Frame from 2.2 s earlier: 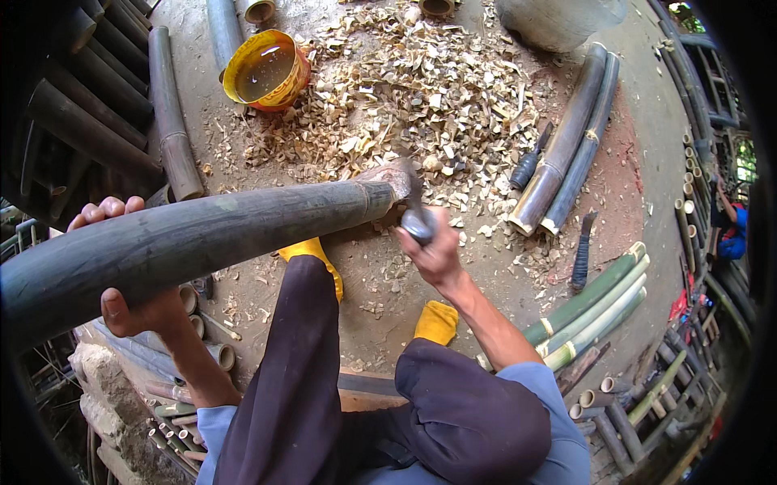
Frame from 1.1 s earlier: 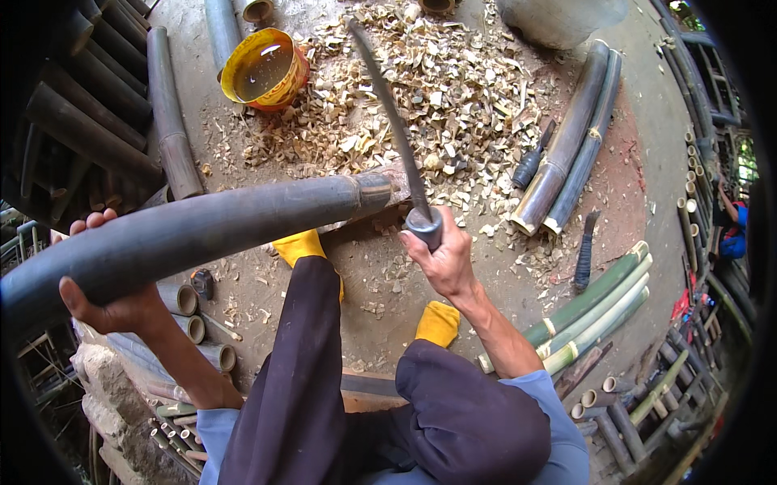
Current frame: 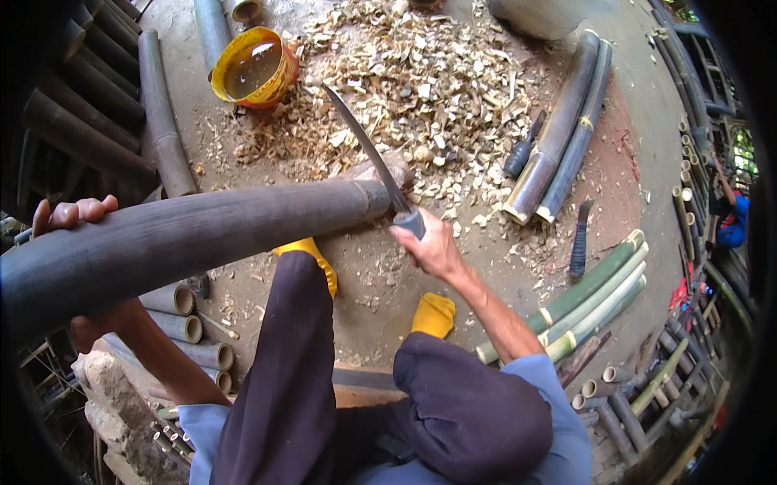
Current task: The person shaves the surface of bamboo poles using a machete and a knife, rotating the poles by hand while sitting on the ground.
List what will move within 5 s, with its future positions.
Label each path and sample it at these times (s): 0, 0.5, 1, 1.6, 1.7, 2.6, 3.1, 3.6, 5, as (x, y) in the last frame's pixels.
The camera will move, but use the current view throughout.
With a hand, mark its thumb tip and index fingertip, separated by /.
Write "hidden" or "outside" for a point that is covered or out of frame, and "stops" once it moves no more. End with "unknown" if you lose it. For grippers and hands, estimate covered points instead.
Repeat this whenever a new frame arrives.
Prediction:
thick dark bamboo pole: (194, 233) (164, 203) (264, 55) (297, 182) (304, 194) (316, 229) stops
long machete: (374, 158) (407, 159) (501, 178) (306, 253) (280, 313) (328, 289) (316, 311) (301, 332) (353, 238)
left hand: (78, 345)/(42, 211) (114, 305)/(74, 167) (323, 185)/(316, 137) (265, 240)/(323, 244) (277, 264)/(331, 269) (285, 307)/(334, 311) (296, 315)/(344, 314) (289, 308)/(342, 312) (296, 311)/(345, 310)
right hand: (390, 235)/(402, 230) (407, 230)/(413, 227) (462, 260)/(465, 254) (396, 321)/(408, 298) (390, 334)/(393, 318) (378, 331)/(389, 315) (383, 338)/(391, 321) (383, 336)/(388, 316) (398, 308)/(405, 293)

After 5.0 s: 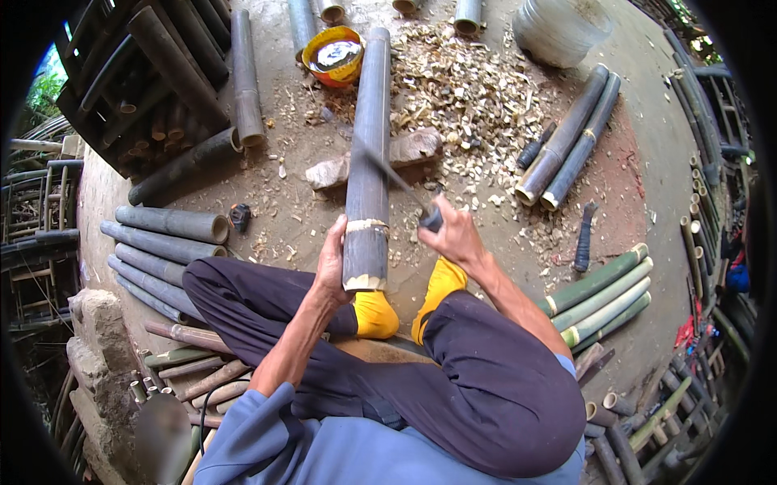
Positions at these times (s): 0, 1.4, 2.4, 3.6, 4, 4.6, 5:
thick dark bamboo pole: (369, 155) (362, 159) (368, 151) (370, 150) (366, 151) (363, 131) (376, 138)
long machete: (391, 173) (363, 213) (379, 197) (345, 211) (314, 265) (437, 170) (448, 168)
left hand: (335, 213)/(374, 227) (328, 222)/(371, 235) (334, 213)/(374, 232) (334, 213)/(369, 224) (330, 215)/(368, 227) (353, 205)/(325, 180) (337, 215)/(315, 192)
right hand: (416, 241)/(424, 227) (400, 253)/(410, 238) (408, 246)/(416, 234) (403, 258)/(415, 247) (401, 262)/(409, 246) (433, 225)/(448, 220) (448, 222)/(464, 215)

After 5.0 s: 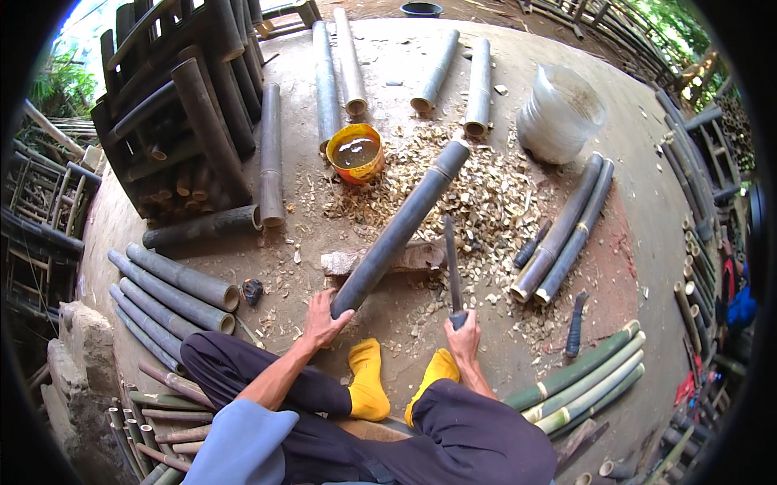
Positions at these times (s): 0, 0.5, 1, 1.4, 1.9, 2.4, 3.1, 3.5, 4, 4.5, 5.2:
thick dark bamboo pole: (391, 240) (392, 239) (392, 239) (392, 239) (394, 236) (387, 307) (387, 312) (376, 312) (380, 303) (380, 300) (372, 305)
long machete: (453, 269) (475, 295) (484, 290) (479, 296) (452, 266) (378, 285) (431, 221) (375, 293) (420, 223) (426, 213) (375, 287)
yellow and red bucket: (356, 153) (353, 157) (325, 170) (304, 171) stops
left hand: (348, 305)/(330, 282) (339, 169)/(343, 174) (293, 181)/(298, 184) (310, 205)/(301, 207) (376, 304)/(354, 277) (371, 352)/(352, 328) (365, 360)/(351, 339) (364, 354)/(351, 338) (363, 353)/(350, 336) (366, 349)/(346, 332) (361, 348)/(345, 332)
right hand: (450, 319)/(465, 312) (458, 345)/(473, 337) (462, 343)/(475, 335) (461, 348)/(475, 340) (459, 319)/(468, 319) (419, 298)/(441, 294) (435, 271)/(454, 276) (413, 307)/(434, 301) (440, 260)/(457, 264) (432, 264)/(451, 268) (414, 291)/(436, 288)

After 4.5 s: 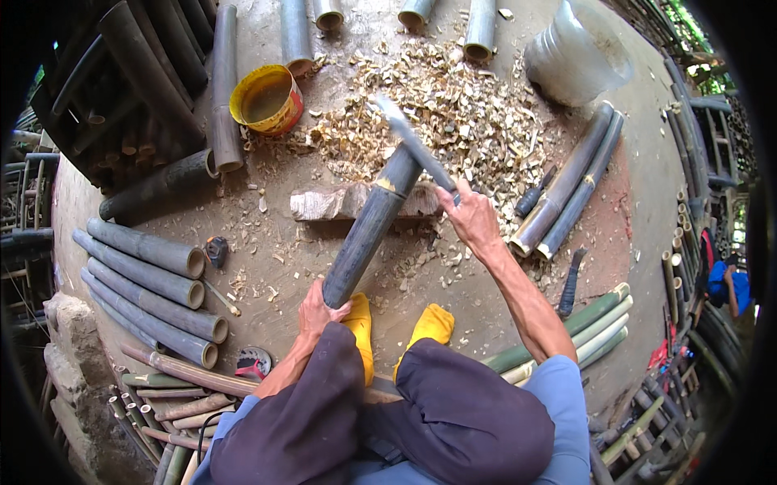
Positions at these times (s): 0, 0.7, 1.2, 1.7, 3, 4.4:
thick dark bamboo pole: (361, 246) (351, 253) (349, 257) (352, 252) (351, 249) (352, 245)
long machete: (416, 148) (355, 238) (355, 233) (367, 207) (389, 172) (366, 216)
right hand: (424, 211)/(445, 213) (403, 243)/(427, 236) (403, 233)/(426, 228) (411, 225)/(431, 222) (421, 216)/(436, 221) (408, 230)/(433, 224)

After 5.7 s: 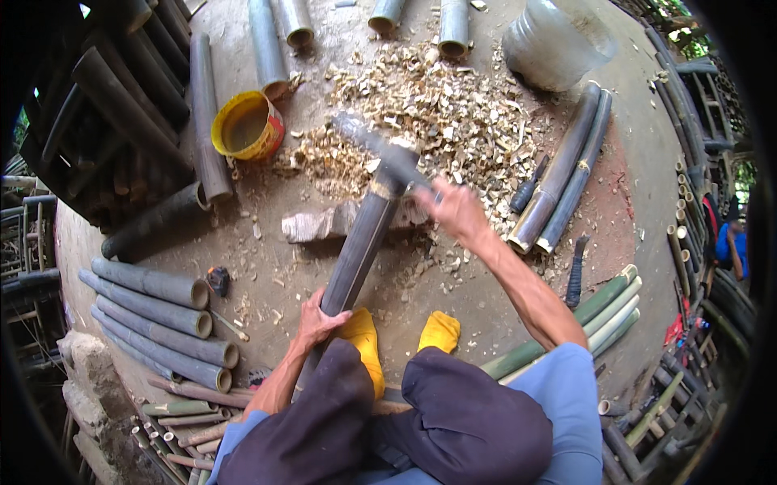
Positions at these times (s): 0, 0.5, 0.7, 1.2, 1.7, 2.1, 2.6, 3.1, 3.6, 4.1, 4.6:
thick dark bamboo pole: (354, 259) (355, 260) (351, 265) (357, 256) (245, 193) (197, 249) (272, 347) (273, 342) (280, 337) (259, 323) (320, 79)
long machete: (388, 155) (392, 152) (353, 233) (435, 130) (460, 188) (416, 212) (410, 188) (396, 192) (406, 177) (394, 183) (479, 182)
left hand: (350, 317)/(334, 295) (344, 316)/(337, 295) (338, 316)/(334, 299) (339, 322)/(333, 300) (247, 182)/(240, 153) (272, 235)/(225, 199) (354, 311)/(270, 268) (351, 313)/(268, 269) (349, 318)/(273, 269) (341, 298)/(252, 251) (414, 216)/(396, 196)
right hand: (411, 216)/(430, 213) (408, 216)/(427, 212) (401, 242)/(424, 232) (456, 171)/(466, 186) (454, 254)/(470, 245) (421, 282)/(436, 265) (410, 268)/(429, 250) (406, 262)/(423, 247) (407, 258)/(424, 248) (402, 258)/(421, 248) (442, 254)/(451, 250)

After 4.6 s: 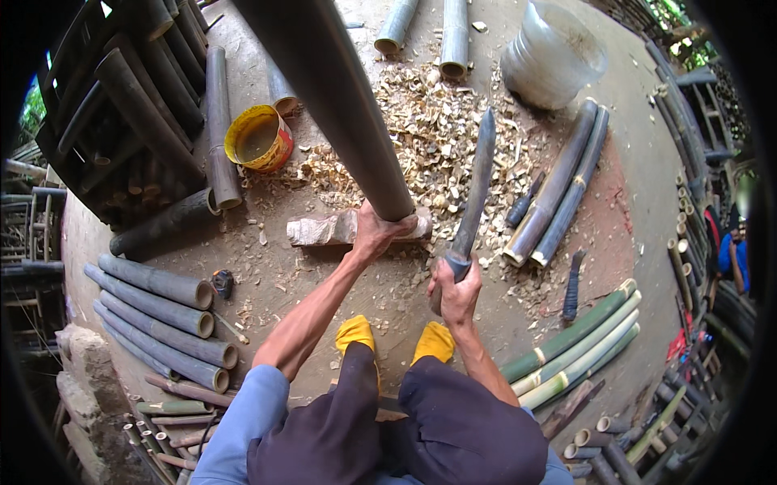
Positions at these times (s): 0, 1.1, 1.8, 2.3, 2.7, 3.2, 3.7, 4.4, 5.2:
thick dark bamboo pole: (334, 97) (354, 160) (350, 168) (351, 167) (430, 148) (542, 180) (542, 152) stops
long machete: (477, 194) (337, 180) (301, 266) (412, 192) (409, 206) (406, 224) (414, 220) (435, 206) (432, 200)
left hand: (416, 225)/(401, 207) (320, 226)/(355, 228) (311, 239)/(346, 241) (333, 258)/(356, 255) (402, 326)/(383, 280) (363, 293)/(364, 271) (231, 276)/(220, 272) (214, 336)/(199, 344) (188, 359)/(185, 368)
right hand: (441, 261)/(450, 259) (398, 252)/(408, 236) (389, 272)/(395, 259) (412, 248)/(428, 238) (419, 279)/(437, 236) (518, 211)/(536, 216) (416, 287)/(427, 268) (441, 276)/(453, 258) (445, 270)/(455, 255)

